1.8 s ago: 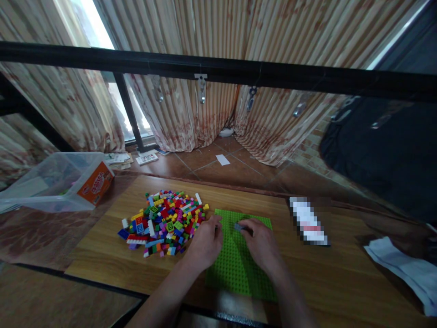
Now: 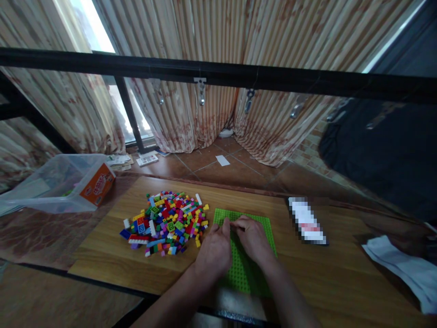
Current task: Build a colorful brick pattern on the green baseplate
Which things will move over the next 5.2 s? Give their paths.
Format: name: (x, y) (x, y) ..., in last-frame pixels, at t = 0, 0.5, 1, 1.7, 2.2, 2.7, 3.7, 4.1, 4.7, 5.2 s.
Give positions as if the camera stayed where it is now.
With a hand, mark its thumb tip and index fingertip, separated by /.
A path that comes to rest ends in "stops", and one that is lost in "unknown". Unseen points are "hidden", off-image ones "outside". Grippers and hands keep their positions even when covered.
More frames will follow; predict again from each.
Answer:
dark green brick: hidden hidden hidden (236, 230) (251, 227) (248, 229) (247, 229) (246, 229) (242, 230) (241, 230)
left hand: (224, 244)/(229, 221) (224, 247)/(230, 224) (220, 227)/(225, 211) (228, 227)/(233, 214) (220, 223)/(227, 214) (224, 232)/(234, 223) (162, 226)/(170, 218) (143, 211)/(150, 205) (127, 218)/(136, 211) (127, 226)/(134, 218)
right hand: (235, 227)/(226, 229) (237, 229)/(225, 229) (244, 229)/(236, 223) (240, 237)/(233, 227) (256, 230)/(251, 225) (253, 232)/(247, 227) (251, 232)/(247, 229) (250, 233)/(248, 229) (246, 233)/(244, 229) (245, 233)/(243, 229)

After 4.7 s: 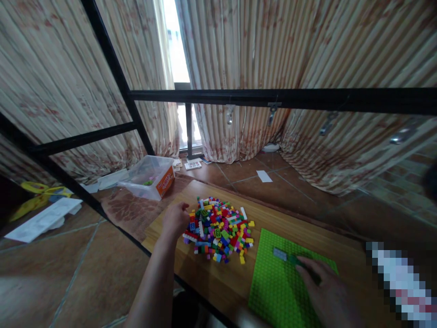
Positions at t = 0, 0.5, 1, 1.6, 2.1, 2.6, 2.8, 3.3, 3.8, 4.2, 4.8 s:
left hand: (184, 211)/(189, 207) (182, 218)/(186, 213) (187, 213)/(191, 208) (216, 231)/(222, 221) (213, 216)/(220, 210) (220, 217)/(225, 215) (210, 216)/(218, 215) (208, 213)/(217, 208) (213, 214)/(219, 206) (213, 213)/(221, 206) (220, 218)/(228, 214)

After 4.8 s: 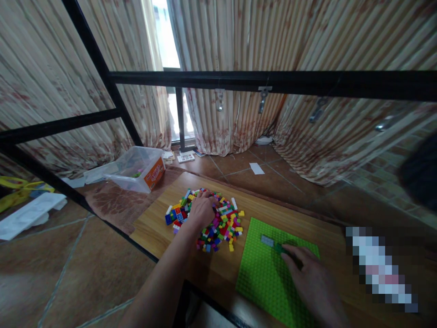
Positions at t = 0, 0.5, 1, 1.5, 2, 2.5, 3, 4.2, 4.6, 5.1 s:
small purple brick: hidden hidden hidden hidden (257, 221) (254, 217) (215, 195) (297, 236) (289, 240) (277, 242)
left hand: (210, 209)/(219, 206) (208, 209)/(214, 208) (208, 213)/(213, 211) (215, 207)/(215, 206) (260, 225)/(258, 219) (258, 219)/(252, 216) (217, 193)/(217, 195) (280, 255)/(290, 244) (264, 238)/(271, 229) (263, 250)/(270, 244)
right hand: (285, 254)/(281, 249) (287, 253)/(283, 248) (287, 253)/(283, 249) (287, 250)/(284, 246) (260, 236)/(258, 224) (256, 230)/(252, 223) (230, 223)/(226, 221) (297, 237)/(294, 234) (290, 239)/(286, 238) (278, 245)/(275, 237)

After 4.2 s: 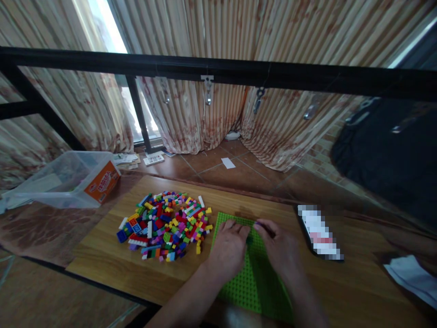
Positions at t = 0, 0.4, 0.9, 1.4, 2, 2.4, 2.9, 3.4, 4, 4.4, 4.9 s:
dark green brick: (249, 239) hidden hidden hidden hidden hidden hidden (242, 237) (261, 234) (253, 237) (255, 237)
small purple brick: (257, 224) (250, 229) (241, 233) (241, 234) (239, 233) (239, 232) (245, 235) stops
left hand: (244, 246)/(252, 233) (228, 232)/(234, 222) (227, 245)/(235, 237) (227, 246)/(231, 238) (229, 248)/(231, 240) (228, 248)/(230, 241) (232, 249)/(236, 241) (235, 242)/(242, 223) (230, 238)/(237, 225) (232, 240)/(236, 224) (242, 256)/(252, 236)
right hand: (257, 225)/(255, 222) (251, 228)/(249, 227) (242, 236)/(240, 228) (243, 235)/(239, 234) (243, 236)/(238, 236) (242, 235)/(237, 234) (249, 239)/(244, 229) (247, 242)/(240, 230) (266, 238)/(259, 230) (259, 241)/(251, 232) (259, 242)/(249, 233)

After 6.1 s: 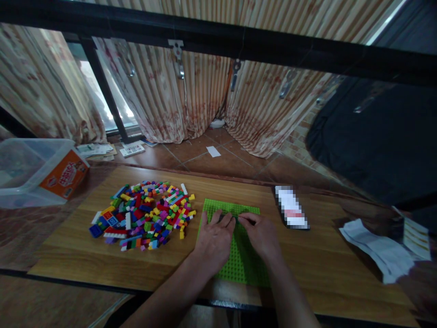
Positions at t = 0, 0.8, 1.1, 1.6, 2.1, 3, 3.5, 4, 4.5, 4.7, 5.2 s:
left hand: (227, 234)/(236, 222) (231, 231)/(235, 224) (230, 236)/(235, 222) (228, 234)/(237, 224) (208, 212)/(213, 197) (208, 219)/(214, 209) (212, 224)/(222, 223) (213, 228)/(220, 226) (213, 227)/(221, 226) (209, 221)/(216, 213) (215, 222)/(220, 210)
right hand: (241, 217)/(237, 219) (240, 217)/(236, 219) (240, 217)/(236, 220) (240, 217)/(236, 220) (250, 212)/(244, 211) (229, 217)/(225, 215) (227, 216)/(224, 217) (226, 216)/(223, 217) (239, 210)/(235, 208) (250, 207)/(247, 206) (235, 223)/(233, 216)

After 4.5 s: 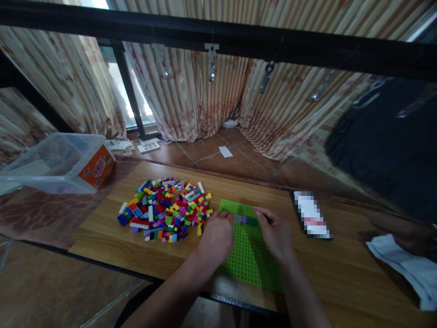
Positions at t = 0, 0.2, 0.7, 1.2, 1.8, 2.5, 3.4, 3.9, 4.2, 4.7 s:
blue brick: hidden hidden hidden hidden hidden hidden hidden (200, 196) (235, 218) (236, 226)
left hand: (230, 226)/(237, 226) (226, 219)/(233, 213) (232, 221)/(237, 210) (236, 225)/(239, 213) (201, 201)/(208, 197) (159, 204)/(164, 202) (166, 205)/(168, 202) (200, 199)/(201, 197) (236, 223)/(236, 216) (227, 225)/(232, 222)
right hand: (257, 211)/(252, 209) (269, 210)/(265, 208) (252, 224)/(249, 218) (255, 222)/(249, 219) (253, 223)/(248, 220) (253, 223)/(248, 219) (253, 222)/(248, 219) (253, 216)/(251, 211) (240, 231)/(239, 217) (239, 234)/(237, 225)

